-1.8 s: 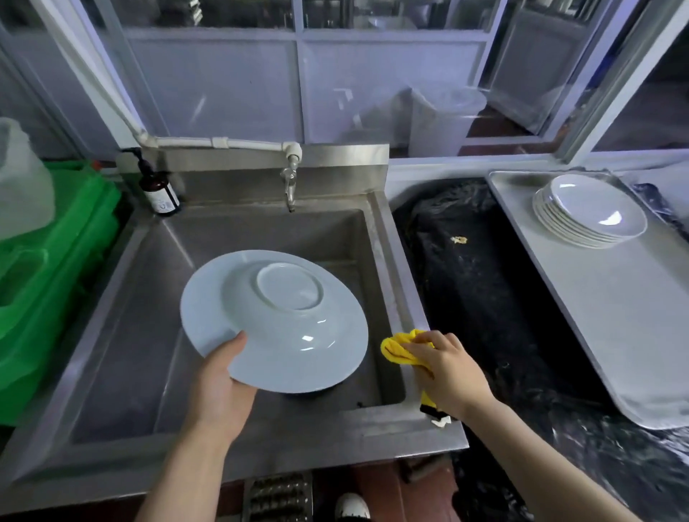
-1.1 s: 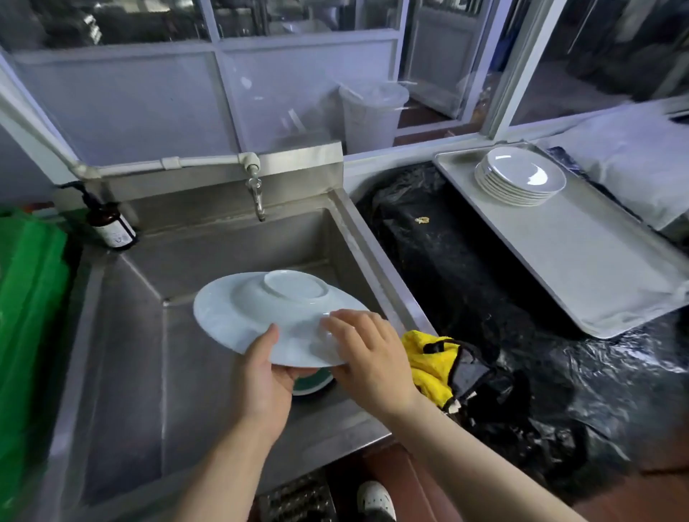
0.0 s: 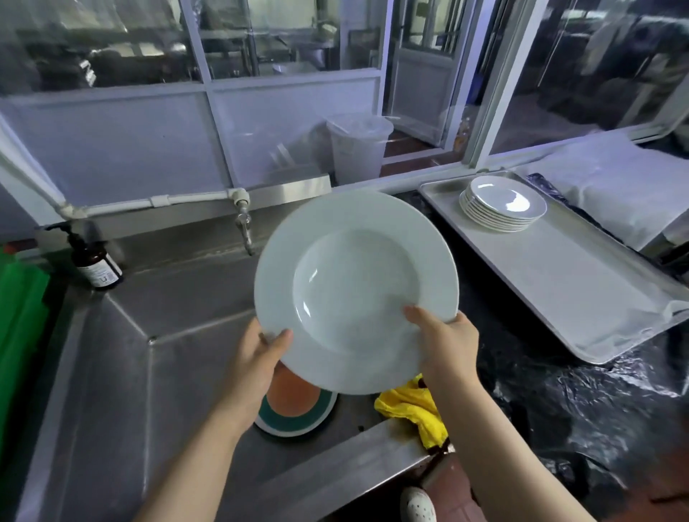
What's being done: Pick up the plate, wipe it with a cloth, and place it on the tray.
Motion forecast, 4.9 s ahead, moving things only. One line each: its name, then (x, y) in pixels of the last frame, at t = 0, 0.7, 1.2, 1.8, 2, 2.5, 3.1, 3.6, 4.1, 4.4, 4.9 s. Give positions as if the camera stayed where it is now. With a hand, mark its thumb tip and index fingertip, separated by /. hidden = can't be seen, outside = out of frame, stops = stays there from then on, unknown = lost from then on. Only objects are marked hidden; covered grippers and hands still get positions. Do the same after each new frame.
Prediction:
pale blue wide-rimmed plate: (356, 292) (546, 258) (575, 269) (571, 269) (571, 270) (546, 263) stops
left hand: (295, 332)/(291, 310) (466, 238)/(469, 233) (478, 245)/(487, 240) (476, 249)/(483, 244) (480, 253)/(488, 248) (492, 271)/(498, 266) (354, 326)/(364, 320) (202, 412)/(213, 400) (180, 454)/(187, 445) (187, 470)/(190, 456) (177, 473)/(185, 459)
right hand: (404, 310)/(418, 307) (581, 274)/(587, 288) (599, 282)/(607, 297) (591, 280)/(599, 297) (604, 287)/(603, 301) (619, 308)/(589, 318) (506, 320)/(491, 316) (354, 364)/(343, 365) (325, 398)/(322, 402) (321, 403)/(331, 412) (328, 410)/(332, 421)

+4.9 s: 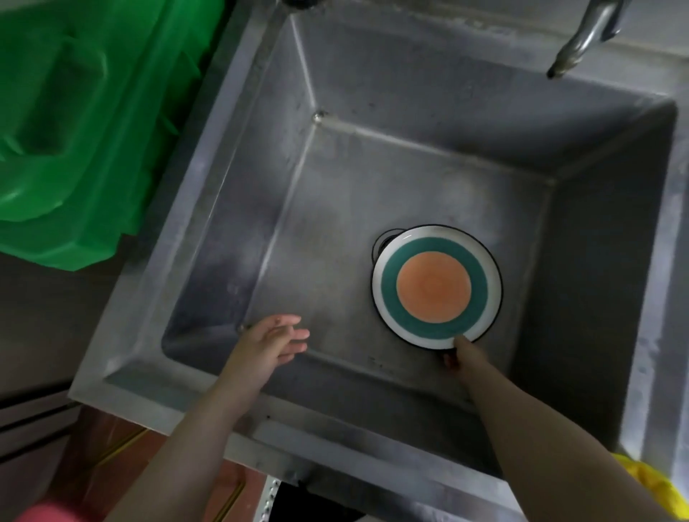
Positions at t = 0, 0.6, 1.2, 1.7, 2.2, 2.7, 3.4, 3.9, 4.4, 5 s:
yellow and grey cloth: (653, 484) (653, 484) (653, 484) (653, 484) (653, 484) (653, 484) (653, 484) (597, 479) (623, 431) outside
teal, orange and white plate: (435, 287) (425, 288) (439, 239) (570, 231) (687, 314) outside (553, 400) (495, 440) (525, 464) (482, 422)
left hand: (287, 328)/(300, 322) (269, 321)/(284, 315) (301, 260)/(287, 232) (246, 182)/(310, 188) unknown
right hand: (453, 338)/(447, 346) (440, 347)/(440, 333) (515, 344)/(516, 316) unknown

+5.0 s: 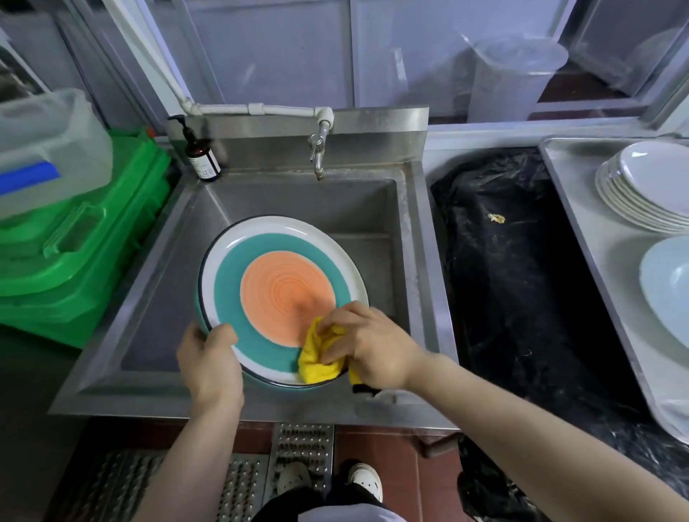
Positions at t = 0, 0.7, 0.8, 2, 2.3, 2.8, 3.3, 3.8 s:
yellow and grey cloth: (325, 353) (356, 308) (357, 308) (346, 313) (296, 359) (284, 295) (350, 264) (315, 358)
teal, orange and white plate: (284, 299) (298, 315) (299, 316) (309, 324) (300, 315) (307, 314) (286, 301) (264, 297)
left hand: (228, 333)/(228, 323) (246, 343)/(246, 336) (247, 346)/(247, 339) (271, 321)/(270, 322) (253, 309)/(258, 321) (260, 299)/(265, 313) (240, 314)/(241, 319) (219, 315)/(221, 314)
right hand: (353, 356)/(319, 358) (366, 315)/(345, 306) (367, 316)/(346, 304) (351, 300)/(336, 282) (316, 369)/(281, 367) (295, 301)/(266, 291) (352, 272)/(346, 258) (329, 351)/(297, 363)

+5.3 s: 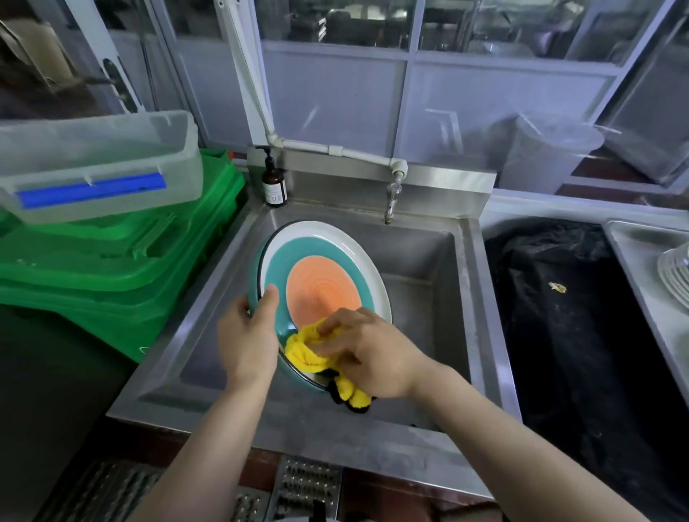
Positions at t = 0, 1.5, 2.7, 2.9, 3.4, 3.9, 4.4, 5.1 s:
yellow and grey cloth: (320, 358) (334, 352) (382, 347) (388, 340) (419, 291) (472, 267) (400, 277) (490, 273)
teal, orange and white plate: (321, 301) (311, 320) (345, 342) (356, 338) (364, 303) (356, 284) (370, 299) (359, 278)
left hand: (269, 286)/(282, 302) (297, 345)/(296, 333) (329, 318)/(320, 293) (352, 364)/(356, 325) (370, 319)/(336, 282) (296, 249)/(281, 233) (378, 296)/(366, 257) (311, 269)/(296, 232)
right hand: (345, 356)/(305, 350) (343, 390)/(346, 345) (369, 358)/(374, 332) (376, 349)/(381, 322) (396, 319)/(399, 273) (418, 279)/(436, 228) (383, 296)/(397, 258) (436, 287)/(451, 242)

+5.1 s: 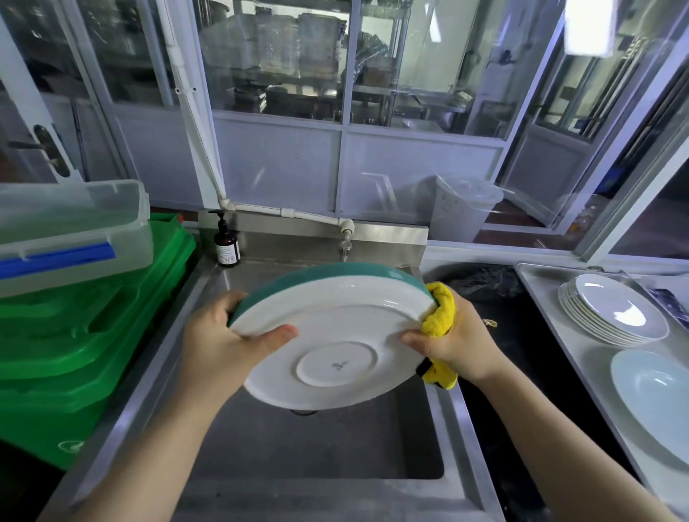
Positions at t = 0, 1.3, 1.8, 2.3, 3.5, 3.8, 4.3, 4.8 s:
yellow and grey cloth: (439, 323) (448, 339) (398, 331) (428, 315) (444, 320) (415, 307) (375, 330) (378, 278)
teal, orange and white plate: (334, 338) (346, 345) (344, 344) (355, 342) (341, 324) (331, 307) (316, 310) (339, 339)
left hand: (292, 335)/(275, 301) (303, 327)/(281, 311) (326, 346)/(332, 311) (346, 337)/(307, 313) (291, 326)/(304, 291) (293, 308)/(298, 280) (292, 317)/(293, 296) (329, 346)/(334, 321)
right hand: (399, 338)/(406, 299) (412, 348)/(411, 315) (376, 358)/(382, 322) (393, 346)/(403, 302) (436, 293)/(428, 280) (380, 349)/(394, 297) (350, 385)/(358, 323) (348, 295)/(351, 262)

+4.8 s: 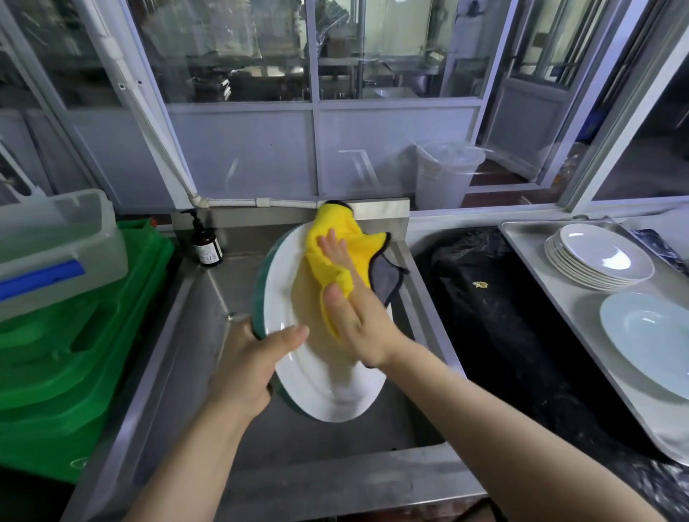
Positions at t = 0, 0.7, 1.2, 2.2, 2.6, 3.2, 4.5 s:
yellow and grey cloth: (350, 258) (334, 276) (383, 319) (317, 329) (326, 333) (385, 349) (394, 326)
teal, orange and white plate: (318, 326) (331, 351) (326, 348) (293, 317) (274, 320) (284, 332) (319, 335)
left hand: (308, 335)/(311, 308) (320, 349)/(324, 323) (305, 351)/(307, 324) (269, 320)/(271, 305) (248, 317)/(245, 308) (242, 323)/(246, 309) (276, 308)/(262, 276)
right hand: (319, 281)/(323, 246) (304, 315)/(294, 261) (385, 289)/(386, 260) (262, 380)/(282, 313) (309, 412)/(304, 330) (376, 337)/(370, 319) (362, 309)/(369, 302)

